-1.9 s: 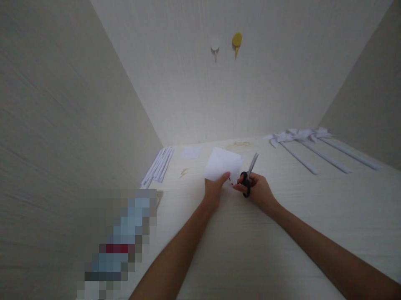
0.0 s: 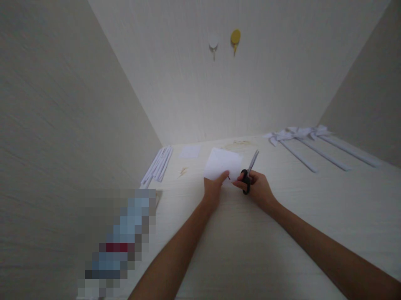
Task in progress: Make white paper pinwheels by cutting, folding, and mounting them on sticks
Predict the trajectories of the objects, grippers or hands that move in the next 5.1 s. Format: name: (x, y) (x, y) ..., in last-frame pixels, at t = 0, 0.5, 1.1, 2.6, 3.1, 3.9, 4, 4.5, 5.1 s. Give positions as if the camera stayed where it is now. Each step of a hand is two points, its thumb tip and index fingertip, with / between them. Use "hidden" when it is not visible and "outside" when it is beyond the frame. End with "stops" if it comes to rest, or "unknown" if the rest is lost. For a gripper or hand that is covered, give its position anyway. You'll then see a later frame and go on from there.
white paper square with diagonal cuts: (222, 164) (221, 164) (221, 165) (202, 164) stops
black-handled scissors: (249, 172) (248, 173) (249, 172) (240, 187) (240, 188) (240, 188) (240, 188) (240, 188) (242, 179)
left hand: (228, 171)/(221, 163) (227, 170)/(220, 163) (227, 170)/(221, 165) (215, 166)/(217, 167) (216, 166)/(216, 167) (217, 166)/(217, 167) stops
right hand: (233, 182)/(240, 182) (232, 185)/(239, 182) (233, 183)/(240, 181) (232, 194)/(251, 204) (233, 195)/(253, 205) (233, 195)/(253, 205) (233, 195)/(253, 205) (233, 195)/(253, 203) (234, 188)/(245, 196)

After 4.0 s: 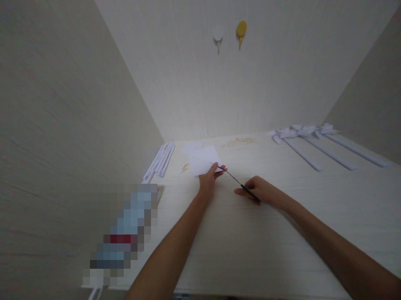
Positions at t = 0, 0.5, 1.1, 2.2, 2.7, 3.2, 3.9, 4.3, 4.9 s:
white paper square with diagonal cuts: (204, 160) (204, 160) (207, 161) (225, 163) (226, 163) (226, 163) (230, 163) (229, 161) (224, 162)
black-handled scissors: (241, 185) (241, 185) (243, 176) (252, 168) (252, 168) (253, 166) (262, 161) (266, 161) (256, 166)
left hand: (218, 163)/(218, 163) (219, 163)/(218, 163) (221, 165)/(221, 164) (236, 174)/(235, 172) (236, 174)/(234, 174) (238, 175)/(236, 176) (225, 168)/(227, 165) (230, 171)/(229, 168) (230, 168)/(227, 164)
right hand: (234, 192)/(254, 201) (234, 191)/(255, 200) (235, 185)/(246, 193) (238, 181)/(244, 179) (238, 181)/(244, 180) (238, 178)/(244, 179) (245, 171)/(252, 171) (247, 167)/(254, 171) (239, 175)/(245, 175)

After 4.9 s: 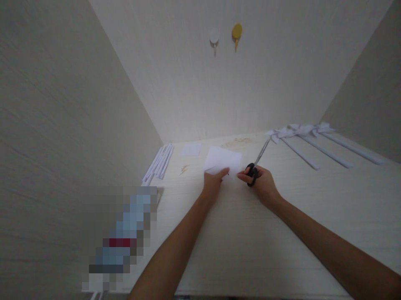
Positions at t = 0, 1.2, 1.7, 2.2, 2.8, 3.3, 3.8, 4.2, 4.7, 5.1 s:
white paper square with diagonal cuts: (223, 163) (226, 163) (226, 161) (227, 162) (206, 161) stops
black-handled scissors: (255, 166) (252, 167) (252, 166) (252, 166) (237, 183) stops
left hand: (229, 168)/(225, 165) (231, 170)/(230, 167) (234, 171)/(231, 168) (235, 171)/(232, 172) (213, 162)/(214, 164) stops
right hand: (238, 176)/(244, 175) (235, 176)/(243, 177) (236, 175)/(244, 177) (236, 176)/(243, 177) (233, 189)/(246, 197) stops

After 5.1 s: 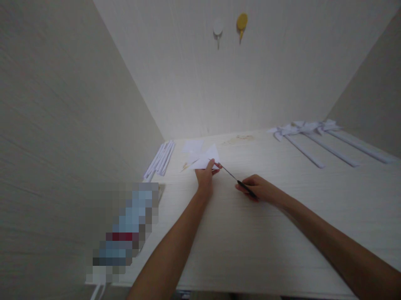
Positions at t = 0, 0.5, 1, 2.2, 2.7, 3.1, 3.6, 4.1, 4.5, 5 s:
white paper square with diagonal cuts: (207, 158) (207, 158) (207, 158) (207, 156) (207, 157) (206, 157) (229, 160) (230, 160) (228, 162) (224, 160)
black-handled scissors: (239, 182) (239, 182) (240, 181) (241, 178) (241, 178) (239, 177) (259, 163) (255, 164) (255, 163) (266, 154)
left hand: (214, 159)/(215, 161) (214, 159)/(215, 161) (214, 159)/(214, 161) (215, 158)/(214, 158) (214, 158)/(213, 158) (214, 159)/(213, 158) (239, 170)/(236, 168) (238, 171)/(236, 170) (237, 170)/(235, 171) (231, 166)/(230, 168)
right hand: (234, 187)/(250, 196) (234, 188)/(250, 196) (236, 184)/(250, 196) (243, 176)/(249, 194) (243, 176)/(249, 194) (242, 176)/(245, 192) (240, 174)/(247, 171) (240, 175)/(247, 176) (239, 176)/(248, 176) (262, 164)/(264, 162)

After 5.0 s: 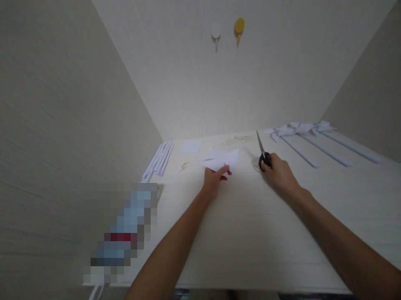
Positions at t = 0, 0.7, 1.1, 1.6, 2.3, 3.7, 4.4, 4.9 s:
white paper square with diagonal cuts: (222, 160) (231, 154) (233, 156) (242, 152) (241, 152) (239, 178) (238, 178) (240, 182)
black-handled scissors: (263, 154) (249, 165) stops
left hand: (229, 166)/(228, 168) (233, 169)/(231, 169) (237, 170)/(233, 173) (238, 173)/(237, 180) (233, 171)/(234, 176) (239, 178)/(236, 178) (238, 177)/(235, 177) (232, 170)/(230, 175)
right hand: (260, 164)/(262, 162) (256, 168)/(256, 168) (253, 159)/(252, 165) (258, 157)/(262, 165) (257, 159)/(265, 168) (252, 165)/(255, 169) stops

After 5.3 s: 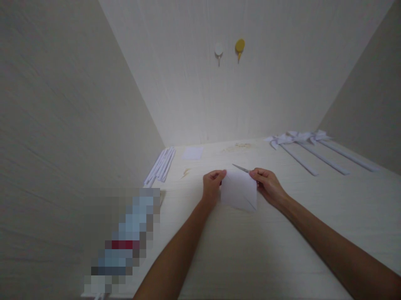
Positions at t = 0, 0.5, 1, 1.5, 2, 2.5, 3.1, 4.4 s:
white paper square with diagonal cuts: (239, 190) (239, 178) (231, 174) (229, 172) (229, 172) (229, 172) (229, 173) (236, 180)
left hand: (226, 171)/(226, 179) (225, 169)/(227, 174) (231, 174)/(229, 175) (227, 172)/(227, 173) (230, 173)/(228, 172) (229, 173)/(228, 173) (229, 172)/(227, 171) (238, 179)/(234, 178)
right hand: (249, 173)/(254, 181) (244, 179)/(247, 174) (242, 181)/(246, 174) (241, 182)/(245, 174) (240, 183)/(245, 175) (241, 183)/(245, 174) (240, 183)/(244, 175) (250, 172)/(257, 169)

